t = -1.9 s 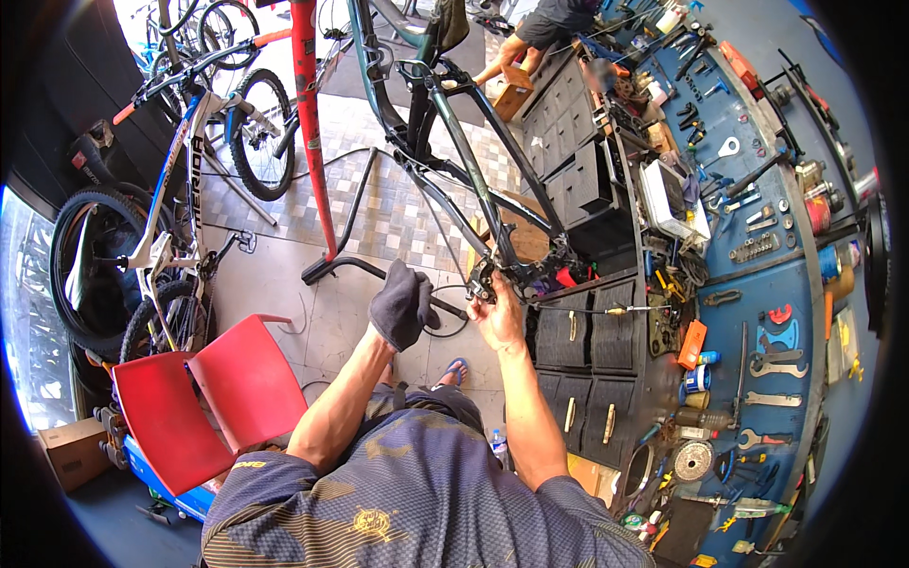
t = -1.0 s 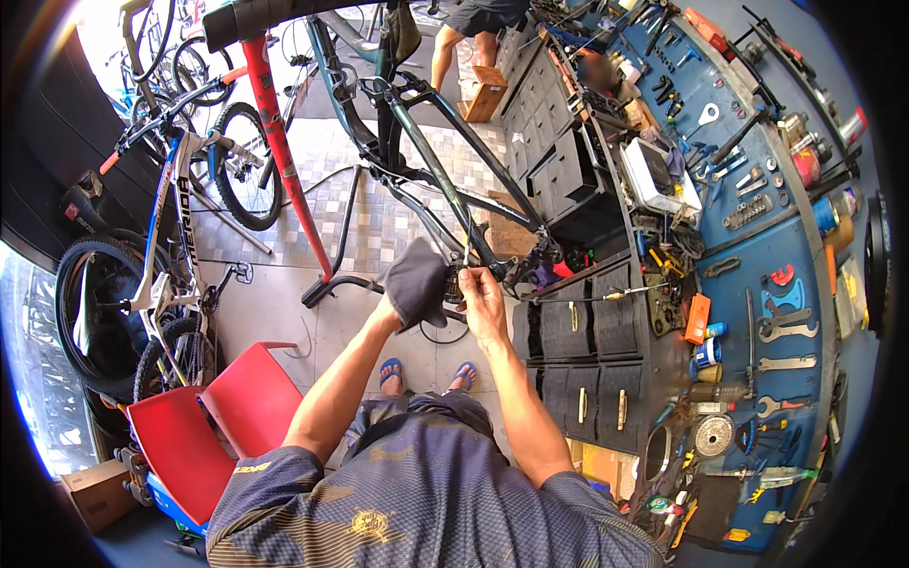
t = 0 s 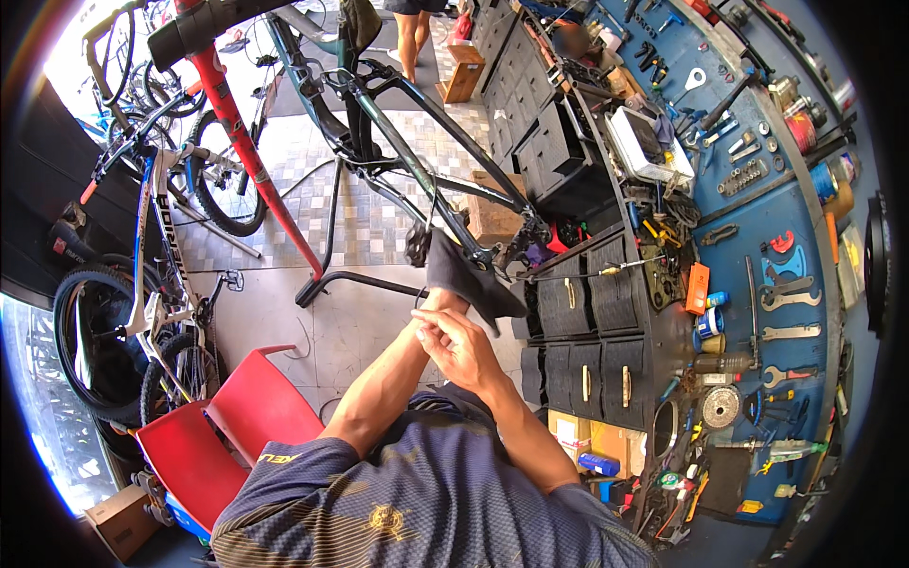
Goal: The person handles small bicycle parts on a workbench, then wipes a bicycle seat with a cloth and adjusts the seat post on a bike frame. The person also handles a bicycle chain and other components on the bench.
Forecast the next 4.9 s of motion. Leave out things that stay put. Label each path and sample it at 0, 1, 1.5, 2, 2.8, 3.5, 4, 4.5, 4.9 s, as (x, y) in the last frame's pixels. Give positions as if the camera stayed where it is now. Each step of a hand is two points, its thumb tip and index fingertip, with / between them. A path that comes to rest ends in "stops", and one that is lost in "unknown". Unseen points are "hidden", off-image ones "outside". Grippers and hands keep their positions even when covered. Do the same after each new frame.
dark grey cloth: (466, 280) (464, 280) (469, 265) (417, 287) (393, 195) (399, 215) (385, 307) (351, 392) (369, 366)
dark bicycle frame with worn saddle: (361, 116) (361, 116) (361, 116) (361, 116) (367, 115) (361, 112) (357, 120) (354, 122) (307, 138)
left hand: (453, 229)/(469, 235) (500, 273)/(484, 262) (491, 261)/(472, 239) (408, 270)/(421, 271) (384, 186)/(394, 184) (401, 200)/(406, 201) (406, 297)/(400, 297) (361, 373)/(359, 377) (363, 354)/(362, 345)
right hand: (423, 331)/(420, 311) (462, 345)/(460, 339) (466, 345)/(466, 337) (583, 268)/(580, 259) (505, 219)/(508, 215) (515, 209)/(511, 185) (518, 196)/(510, 193) (512, 193)/(504, 195) (435, 250)/(431, 246)

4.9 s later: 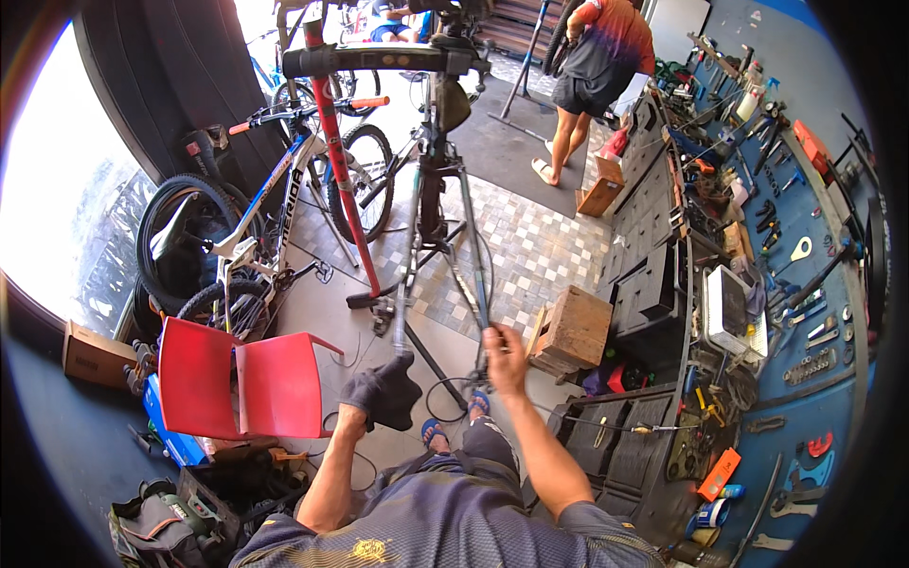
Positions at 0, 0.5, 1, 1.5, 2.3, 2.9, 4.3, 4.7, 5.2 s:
dark grey cloth: (384, 393) (345, 430) (413, 384) (590, 381) (700, 370) hidden hidden hidden hidden
dark bicycle frame with worn saddle: (430, 192) (387, 181) (391, 165) (391, 165) (391, 165) (391, 165) (398, 130) (400, 112) (402, 122)
repair stand clamp crank with ball knob: hidden hidden hidden hidden hidden hidden (399, 106) (405, 92) (388, 91)
left hand: (384, 381)/(389, 375) (349, 409)/(356, 407) (414, 363)/(427, 368) (586, 385)/(583, 378) (693, 374)/(694, 369) (564, 343)/(560, 355) (420, 73)/(389, 101) (402, 69)/(404, 91) (385, 68)/(392, 79)
right hand: (486, 332)/(486, 328) (358, 344)/(369, 321) (430, 378)/(433, 354) (598, 411)/(604, 369) (697, 383)/(722, 362) (726, 354)/(750, 338) (431, 37)/(389, 41) (429, 19)/(408, 30) (420, 16)/(423, 31)

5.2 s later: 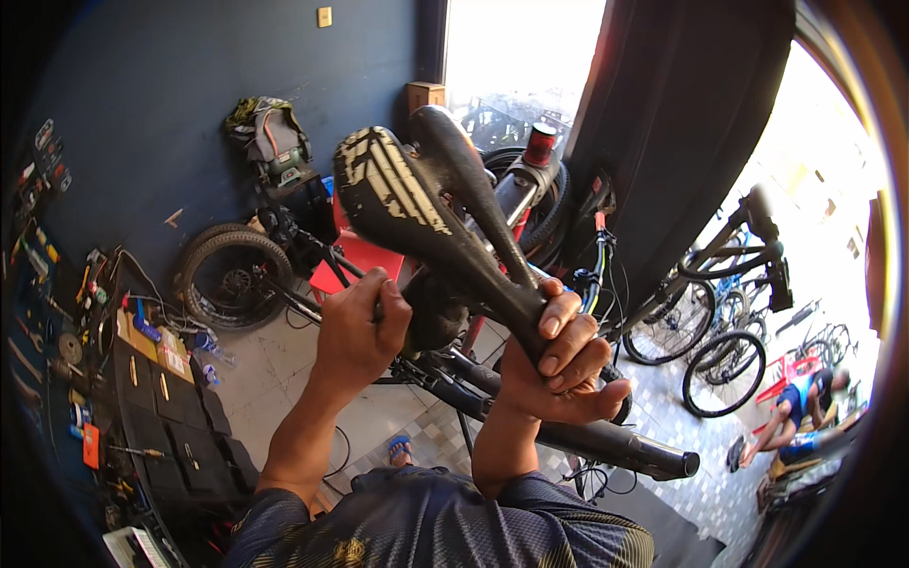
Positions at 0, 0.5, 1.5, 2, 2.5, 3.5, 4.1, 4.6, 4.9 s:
dark bicycle frame with worn saddle: (462, 381) (461, 387) (469, 378) (465, 388) (465, 384) (441, 369) (428, 354) (428, 360) (418, 359)
repair stand clamp crank with ball knob: (381, 301) (379, 299) (403, 328) (397, 310) (387, 317) (456, 365) (486, 386) (472, 355) (455, 357)
left hand: (395, 285)/(386, 302) (393, 281)/(390, 305) (401, 323)/(405, 328) (408, 327)/(411, 330) (397, 345)/(409, 340) (375, 361)/(375, 346) (371, 364)/(376, 347) (368, 352)/(372, 340) (365, 351)/(369, 339)
right hand: (634, 389)/(558, 389) (636, 362)/(565, 382) (641, 358)/(577, 394) (648, 342)/(584, 389) (646, 357)/(581, 392) (422, 352)/(459, 369) (483, 350)/(499, 372) (457, 320)/(480, 341) (443, 322)/(470, 346)

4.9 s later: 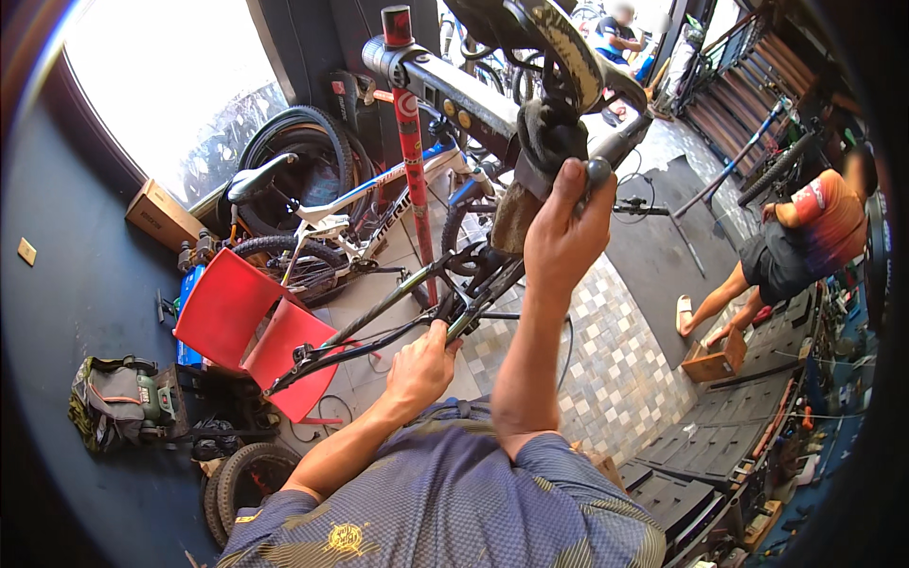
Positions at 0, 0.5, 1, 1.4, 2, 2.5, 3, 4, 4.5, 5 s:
dark bicycle frame with worn saddle: (480, 287) (473, 282) (480, 271) (479, 278) (456, 277) stops
repair stand clamp crank with ball knob: (596, 172) (604, 174) (611, 164) (602, 181) (586, 189) hidden hidden hidden hidden hidden
left hand: (457, 342)/(440, 337) (457, 345)/(442, 341) (462, 343)/(446, 338) (461, 344)/(447, 339) (595, 215)/(590, 169) (635, 191)/(600, 200) (635, 188)/(605, 201) (656, 199)/(630, 215) (657, 218)/(633, 225) (661, 225)/(634, 229)
right hand: (572, 162)/(573, 168) (580, 154)/(584, 171) (588, 162)/(590, 168) (577, 173)/(578, 182) (540, 189)/(569, 181) (555, 208)/(574, 189) (538, 171)/(533, 148) (457, 327)/(454, 301) (513, 232)/(507, 212) (515, 226)/(505, 203)

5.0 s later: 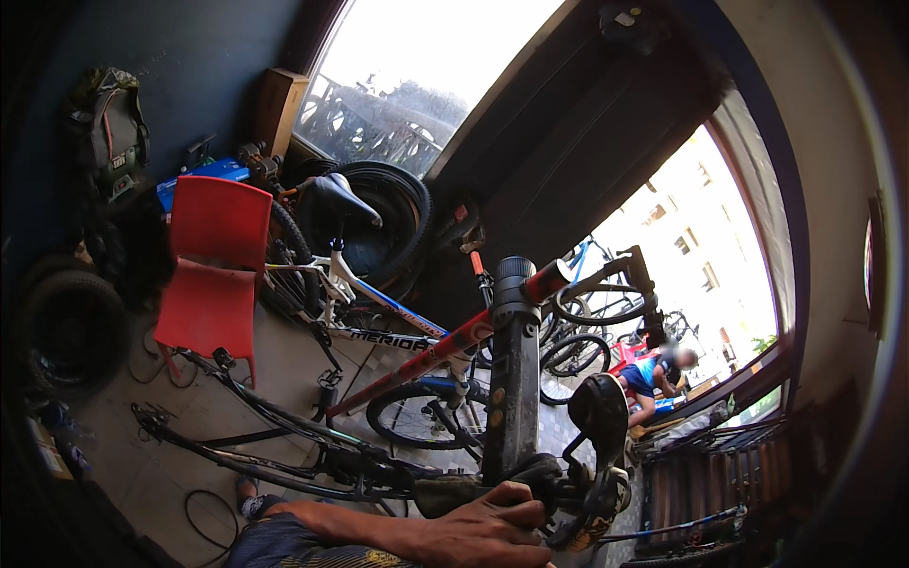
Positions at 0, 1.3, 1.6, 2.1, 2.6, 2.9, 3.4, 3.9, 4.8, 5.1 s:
dark bicycle frame with worn saddle: (366, 471) (366, 471) (366, 471) (410, 474) (396, 475) (386, 477) (401, 480) stops
repair stand clamp crank with ball knob: hidden hidden hidden (455, 527) (471, 518) (473, 509) (523, 509) (458, 504) (517, 507) (445, 508)
left hand: outside/(517, 565) (519, 557)/(526, 550) (492, 559)/(498, 552) (373, 500)/(386, 491) (384, 495)/(417, 445) (408, 498)/(446, 453) (461, 482)/(484, 472) (457, 474)/(468, 469) stops
right hand: (446, 476)/(458, 449) (474, 493)/(480, 454) (475, 537)/(467, 488) (503, 526)/(500, 499) (517, 516)/(501, 503) (497, 492)/(505, 496) (478, 484)/(505, 480) (501, 511)/(488, 492) (488, 500)/(524, 501) (446, 526)/(451, 520)

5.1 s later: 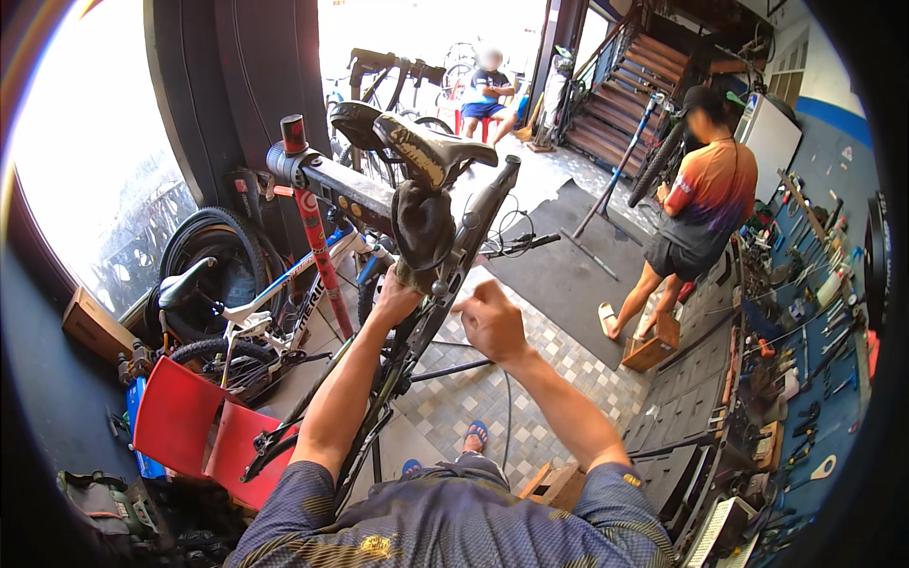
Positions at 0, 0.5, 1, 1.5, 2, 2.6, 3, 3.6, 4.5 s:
dark bicycle frame with worn saddle: (412, 329) (407, 339) (410, 339) (406, 340) (409, 337) (411, 335) (410, 340) (407, 346) (410, 350)
repair stand clamp crank with ball knob: (442, 300) (461, 246) (464, 225) (428, 287) (442, 251) (469, 239) (443, 251) (432, 292) (463, 266)
left hand: (433, 279)/(432, 266) (427, 285)/(426, 271) (431, 276)/(431, 262) (432, 283)/(430, 267) (430, 281)/(430, 267) (434, 284)/(430, 275) (431, 285)/(432, 272) (434, 292)/(433, 280) (433, 292)/(430, 288)
right hand: (460, 307)/(454, 300) (432, 285)/(419, 275) (444, 263)/(458, 233) (441, 289)/(425, 272) (458, 284)/(448, 238) (474, 286)/(473, 239) (460, 303)/(453, 248) (456, 325)/(428, 304) (470, 298)/(454, 255)

